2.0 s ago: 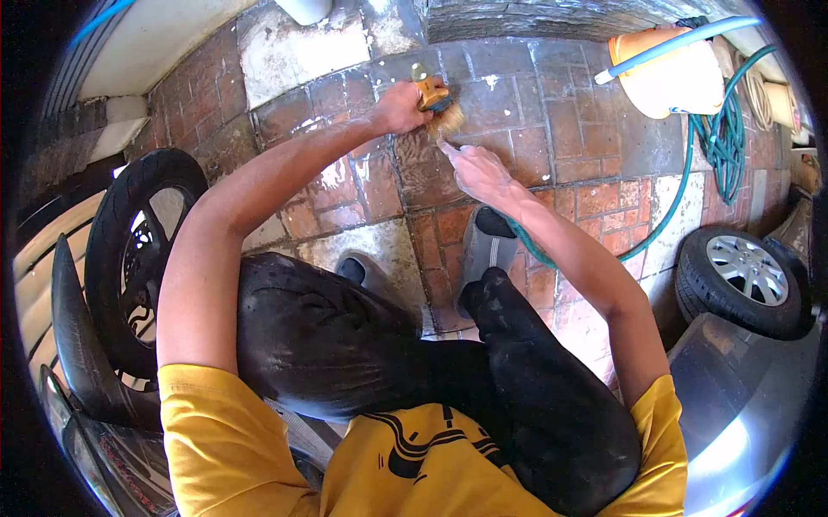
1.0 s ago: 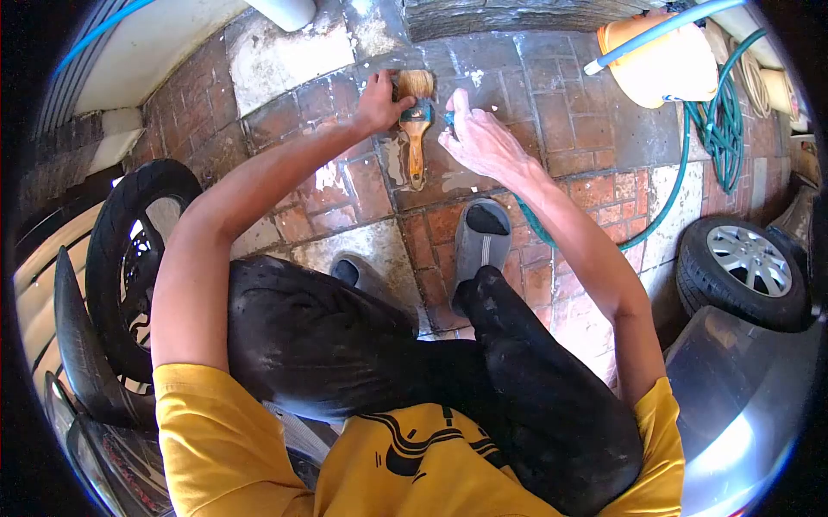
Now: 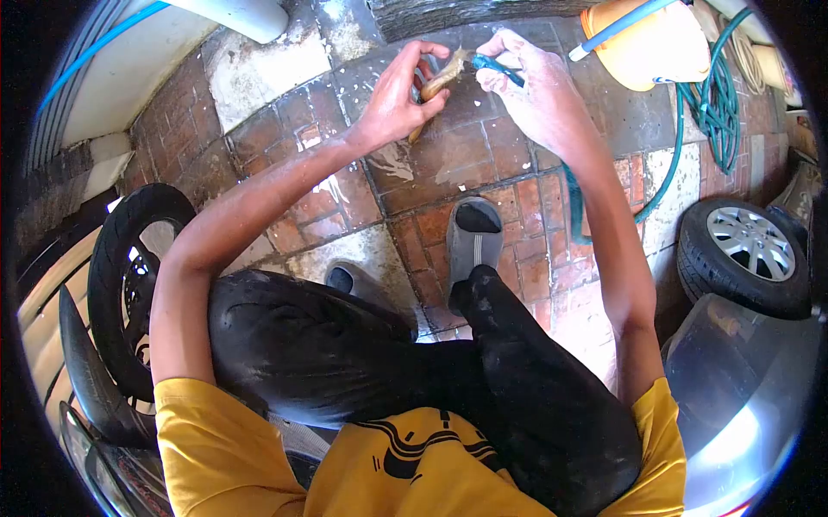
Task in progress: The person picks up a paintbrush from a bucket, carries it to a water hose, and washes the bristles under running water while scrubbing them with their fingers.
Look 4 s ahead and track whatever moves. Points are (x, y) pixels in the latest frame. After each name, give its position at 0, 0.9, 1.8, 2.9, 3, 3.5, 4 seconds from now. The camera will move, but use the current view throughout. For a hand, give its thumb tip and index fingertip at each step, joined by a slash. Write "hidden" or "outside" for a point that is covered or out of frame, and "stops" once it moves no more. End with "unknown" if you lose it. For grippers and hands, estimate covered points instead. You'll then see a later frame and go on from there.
paintbrush with orange handle and blue band: (431, 93) (426, 123) (436, 119) (492, 65) (496, 63) (449, 112) (439, 118)
green garden hose: (498, 70) (486, 102) (486, 83) (554, 63) (552, 62) (503, 70) (482, 96)
left hand: (444, 89)/(442, 57) (447, 117)/(439, 94) (441, 78)/(432, 83) (502, 79)/(484, 55) (500, 73)/(489, 56) (470, 70)/(470, 72) (450, 96)/(449, 74)
right hand: (482, 75)/(489, 62) (471, 110)/(475, 96) (472, 90)/(475, 75) (542, 62)/(546, 56) (541, 61)/(546, 57) (492, 72)/(499, 64) (474, 98)/(480, 90)

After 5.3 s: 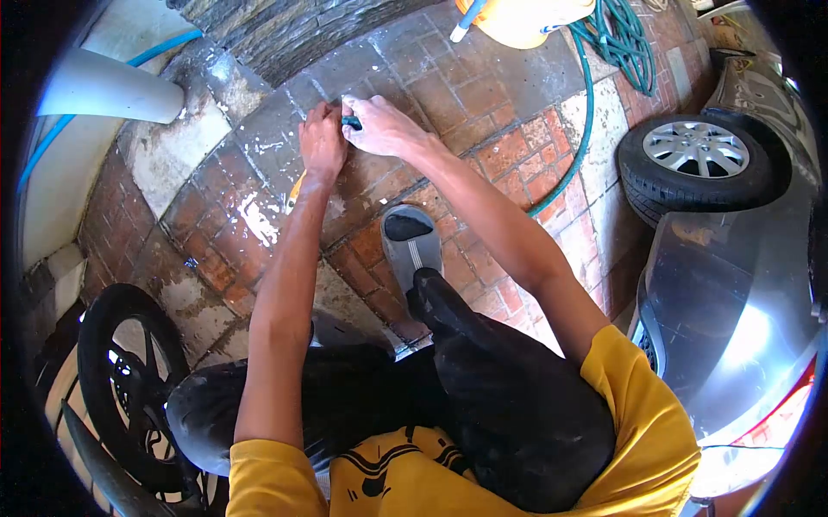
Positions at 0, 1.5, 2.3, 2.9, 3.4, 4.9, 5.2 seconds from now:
paintbrush with orange handle and blue band: (300, 184) (318, 151) (319, 93) (350, 97) (347, 100) (340, 127) (343, 92)
green garden hose: (352, 123) (367, 168) (310, 163) (343, 148) (344, 148) (327, 155) (330, 149)
left hand: (340, 124)/(343, 111) (354, 151)/(351, 155) (326, 169)/(331, 172) (350, 154)/(359, 162) (351, 155)/(360, 160) (332, 157)/(346, 166) (336, 153)/(350, 156)
right hand: (346, 128)/(350, 115) (350, 119)/(332, 103) (345, 96)/(342, 84) (352, 107)/(357, 94) (360, 119)/(350, 106) (358, 127)/(336, 117) (343, 98)/(354, 95)

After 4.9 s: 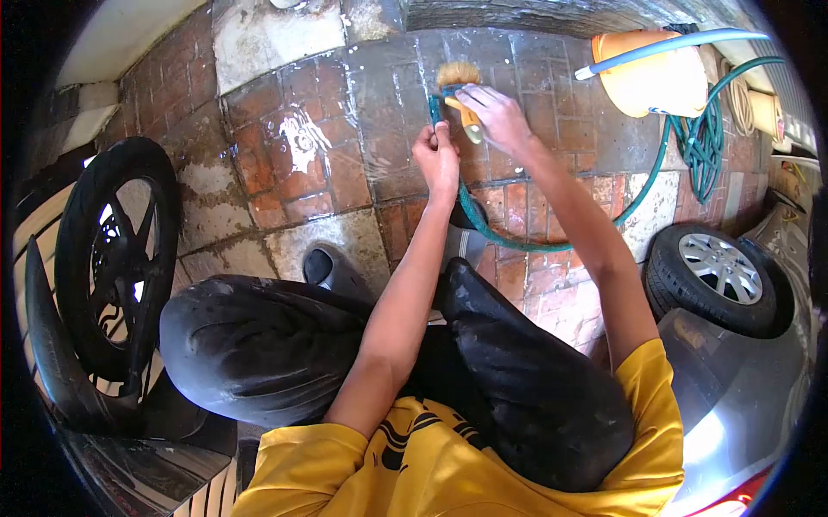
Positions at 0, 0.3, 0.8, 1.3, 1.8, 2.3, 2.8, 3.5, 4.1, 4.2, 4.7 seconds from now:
paintbrush with orange handle and blue band: (459, 98) (474, 70) (490, 101) (472, 85) (462, 82) (447, 82) (468, 94) (466, 77) (473, 71) (456, 86) (496, 93)
right hand: (473, 108)/(462, 89) (472, 75)/(481, 78) (494, 97)/(497, 97) (468, 87)/(478, 90) (459, 87)/(463, 82) (442, 89)/(452, 85) (463, 96)/(474, 103) (461, 89)/(466, 84) (465, 83)/(476, 83) (463, 86)/(474, 86) (502, 88)/(498, 88)

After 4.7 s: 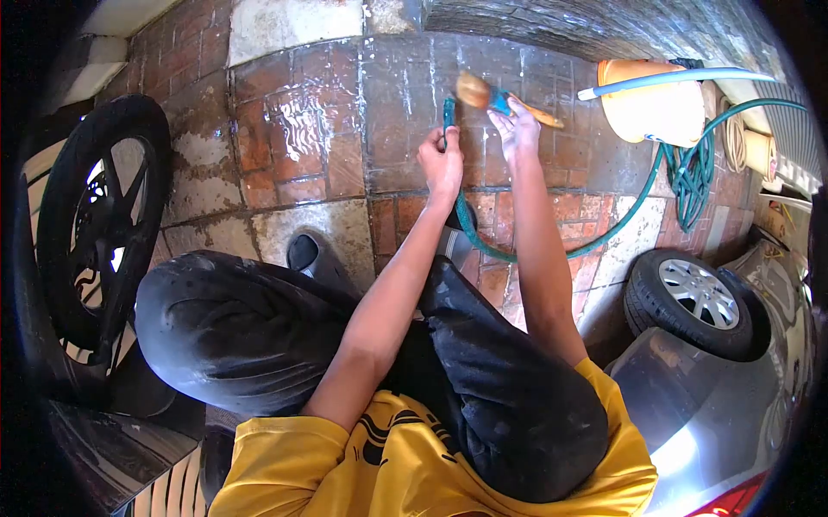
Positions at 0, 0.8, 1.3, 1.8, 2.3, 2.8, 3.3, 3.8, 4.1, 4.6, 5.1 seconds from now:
paintbrush with orange handle and blue band: (501, 102) (471, 105) (475, 100) (477, 102) (492, 96) (476, 90) (484, 93) (451, 88) (453, 86) (457, 98) (474, 89)
left hand: (452, 128)/(459, 140) (445, 132)/(452, 146) (447, 128)/(454, 137) (448, 129)/(457, 135) (445, 131)/(454, 136) (446, 133)/(455, 139) (447, 135)/(459, 141) (443, 133)/(453, 139) (442, 133)/(451, 141) (441, 137)/(450, 145) (439, 140)/(450, 144)
right hand: (508, 98)/(504, 98) (477, 115)/(473, 94) (469, 99)/(470, 101) (478, 103)/(481, 102) (499, 108)/(488, 84) (474, 99)/(480, 96) (487, 91)/(485, 89) (455, 96)/(461, 88) (469, 96)/(460, 75) (461, 111)/(461, 93) (467, 85)/(467, 84)

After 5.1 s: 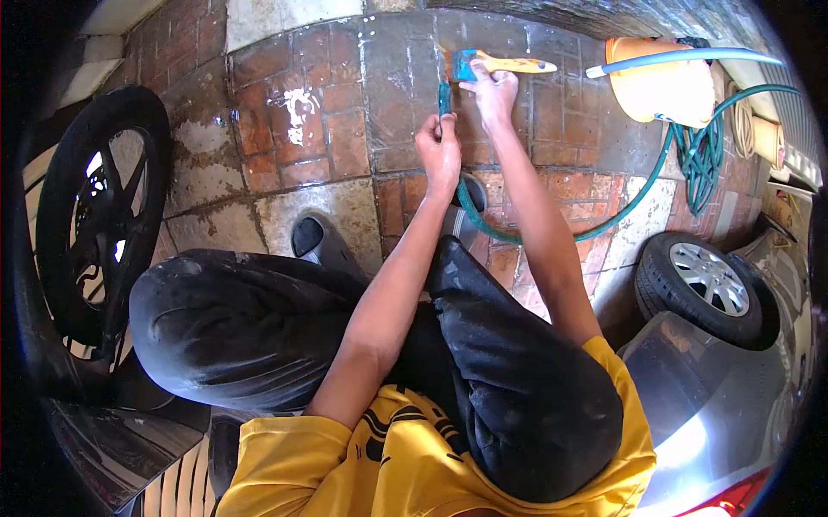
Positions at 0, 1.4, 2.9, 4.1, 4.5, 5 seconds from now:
paintbrush with orange handle and blue band: (480, 65) (456, 58) (468, 67) (460, 70) (473, 63) (467, 62)
left hand: (445, 115)/(457, 120) (446, 102)/(459, 108) (439, 103)/(451, 109) (446, 104)/(458, 111) (441, 104)/(452, 110) (443, 98)/(455, 105)
right hand: (473, 61)/(472, 60) (456, 67)/(461, 60) (465, 75)/(474, 68) (470, 76)/(474, 65) (462, 67)/(466, 63) (472, 72)/(480, 70)

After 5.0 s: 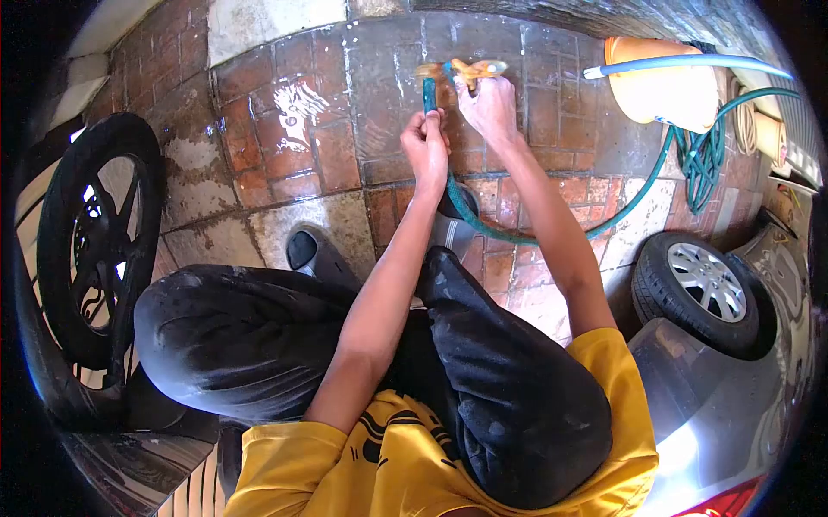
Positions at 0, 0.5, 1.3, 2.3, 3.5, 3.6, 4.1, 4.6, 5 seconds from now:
paintbrush with orange handle and blue band: (457, 70) (464, 84) (495, 56) (448, 62) (454, 55) stops
green garden hose: (430, 100) (437, 100) (439, 112) (435, 114) (443, 109) (445, 104) (439, 106) (446, 106) (435, 104)
left hand: (431, 111)/(444, 116) (439, 114)/(441, 113) (444, 64)/(440, 46) (417, 74)/(414, 78) (418, 77)/(434, 94) (423, 87)/(443, 104) (424, 111)/(437, 124) (427, 113)/(439, 124) (418, 110)/(431, 120)
right hand: (462, 80)/(471, 77) (467, 89)/(471, 78) (481, 44)/(478, 40) (438, 80)/(421, 96) (438, 67)/(432, 88) (440, 56)/(434, 77) (389, 38)/(400, 56) (387, 51)/(396, 55) (407, 41)/(415, 53)

